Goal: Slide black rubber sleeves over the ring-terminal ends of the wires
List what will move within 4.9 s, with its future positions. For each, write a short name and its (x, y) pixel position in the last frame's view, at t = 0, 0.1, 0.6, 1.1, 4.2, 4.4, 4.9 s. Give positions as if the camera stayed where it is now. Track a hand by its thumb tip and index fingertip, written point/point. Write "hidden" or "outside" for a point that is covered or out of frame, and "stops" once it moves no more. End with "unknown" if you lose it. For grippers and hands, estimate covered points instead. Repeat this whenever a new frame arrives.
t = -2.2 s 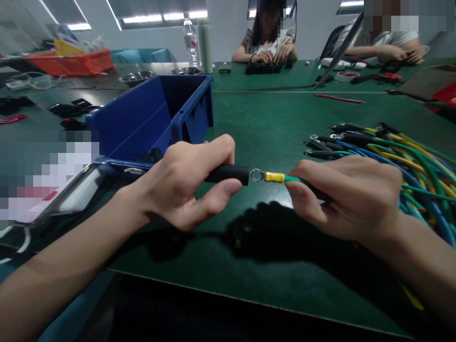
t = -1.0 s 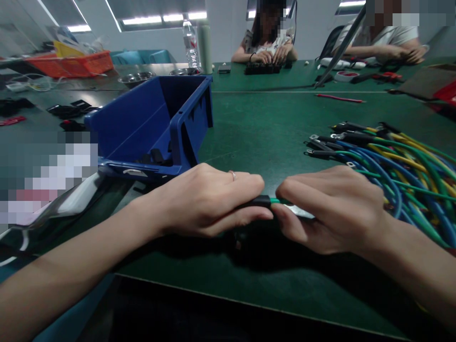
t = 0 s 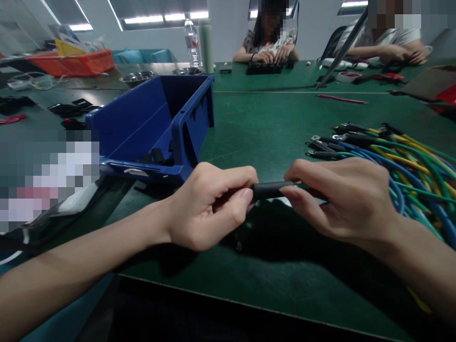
black rubber sleeve: (272, 190) (271, 188) (273, 186) (272, 181) hidden hidden hidden
green wire with ring terminal: hidden hidden hidden hidden hidden (394, 121) (314, 120)
left hand: (251, 194)/(242, 214) (251, 193)/(250, 210) (247, 193)/(236, 210) (244, 182)/(239, 200) (182, 142)/(186, 140) (180, 133)/(183, 133) (181, 136)/(185, 134)
right hand: (277, 190)/(297, 196) (283, 187)/(297, 197) (289, 174)/(288, 188) (297, 173)/(291, 184) (365, 143)/(385, 148) (381, 130)/(400, 140) (315, 126)/(337, 143)

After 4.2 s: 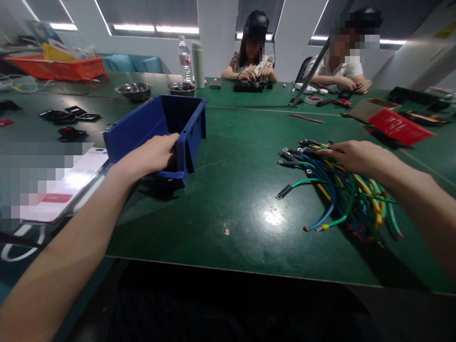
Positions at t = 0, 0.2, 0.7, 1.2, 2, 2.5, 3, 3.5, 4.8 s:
green wire with ring terminal: hidden (333, 140) (277, 140) (259, 163) (259, 185) (254, 186) (263, 183) (261, 191) (261, 203)
black rubber sleeve: hidden hidden hidden (162, 110) (226, 184) (230, 185) (236, 187) (237, 194) (242, 207)
left hand: (182, 153)/(184, 151) (181, 146)/(182, 145) (181, 148)/(183, 145) (174, 115)/(173, 105) (215, 176)/(215, 180) (215, 178)/(216, 179) (241, 193)/(225, 191) (240, 200)/(224, 203) (246, 212)/(226, 213)
right hand: (318, 155)/(331, 159) (326, 146)/(338, 153) (277, 145)/(293, 156) (257, 167)/(271, 179) (256, 185)/(268, 197) (252, 188)/(260, 196) (260, 182)/(272, 193) (259, 190)/(275, 198) (250, 214)/(274, 210)

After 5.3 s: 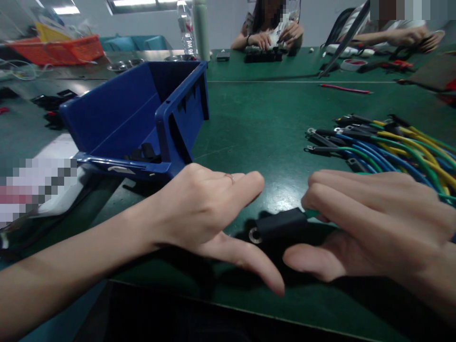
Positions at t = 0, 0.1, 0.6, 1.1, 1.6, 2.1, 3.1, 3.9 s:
green wire with ring terminal: (311, 214) (318, 209) (308, 187) (308, 188) (263, 194) (299, 198) hidden (319, 202)
black rubber sleeve: (281, 225) (288, 222) (282, 189) (285, 192) (282, 193) (276, 195) (283, 208) (296, 205)
left hand: (301, 278)/(238, 215) (292, 267)/(231, 222) (253, 197)/(239, 214) (253, 201)/(239, 216) (252, 198)/(235, 214) (255, 202)/(240, 219) (268, 215)/(249, 228) (268, 217)/(250, 231)
right hand: (278, 256)/(322, 222) (280, 245)/(327, 218) (277, 192)/(321, 203) (277, 207)/(316, 203) (282, 207)/(276, 184) (273, 204)/(268, 181) (262, 215)/(298, 214) (291, 167)/(301, 189)

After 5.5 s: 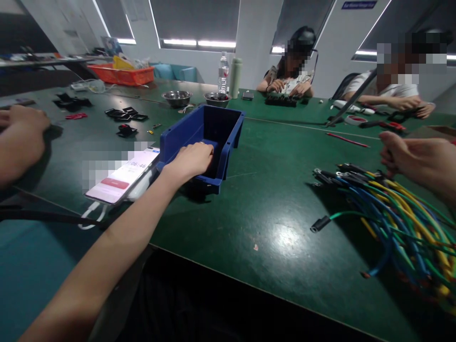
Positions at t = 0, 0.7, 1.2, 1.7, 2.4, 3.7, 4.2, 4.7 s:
green wire with ring terminal: hidden hidden hidden hidden (398, 159) (306, 195) (318, 201) (316, 204)
black rubber sleeve: hidden hidden hidden hidden (208, 119) (268, 173) (270, 183) (273, 189)
right hand: (377, 140)/(383, 164) (381, 134)/(377, 143) unknown

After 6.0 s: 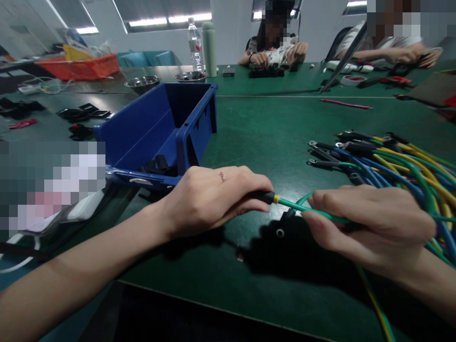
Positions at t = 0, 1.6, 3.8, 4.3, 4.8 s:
black rubber sleeve: (261, 197) (281, 202) hidden hidden hidden
left hand: (273, 214)/(271, 195) (252, 201)/(243, 218) (177, 132)/(177, 138) (171, 163)/(175, 170) unknown

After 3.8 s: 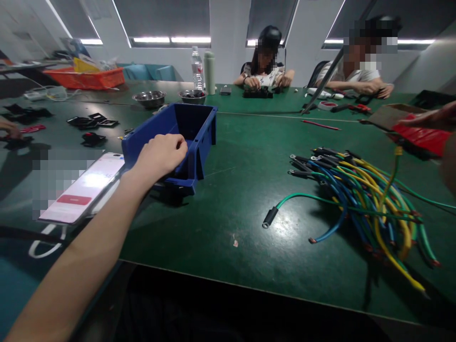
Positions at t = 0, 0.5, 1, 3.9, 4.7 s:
green wire with ring terminal: hidden hidden (359, 152) (284, 169) (278, 186)
black rubber sleeve: hidden hidden hidden (277, 194) (242, 186)
left hand: (186, 144)/(184, 149) (179, 169)/(182, 175) unknown

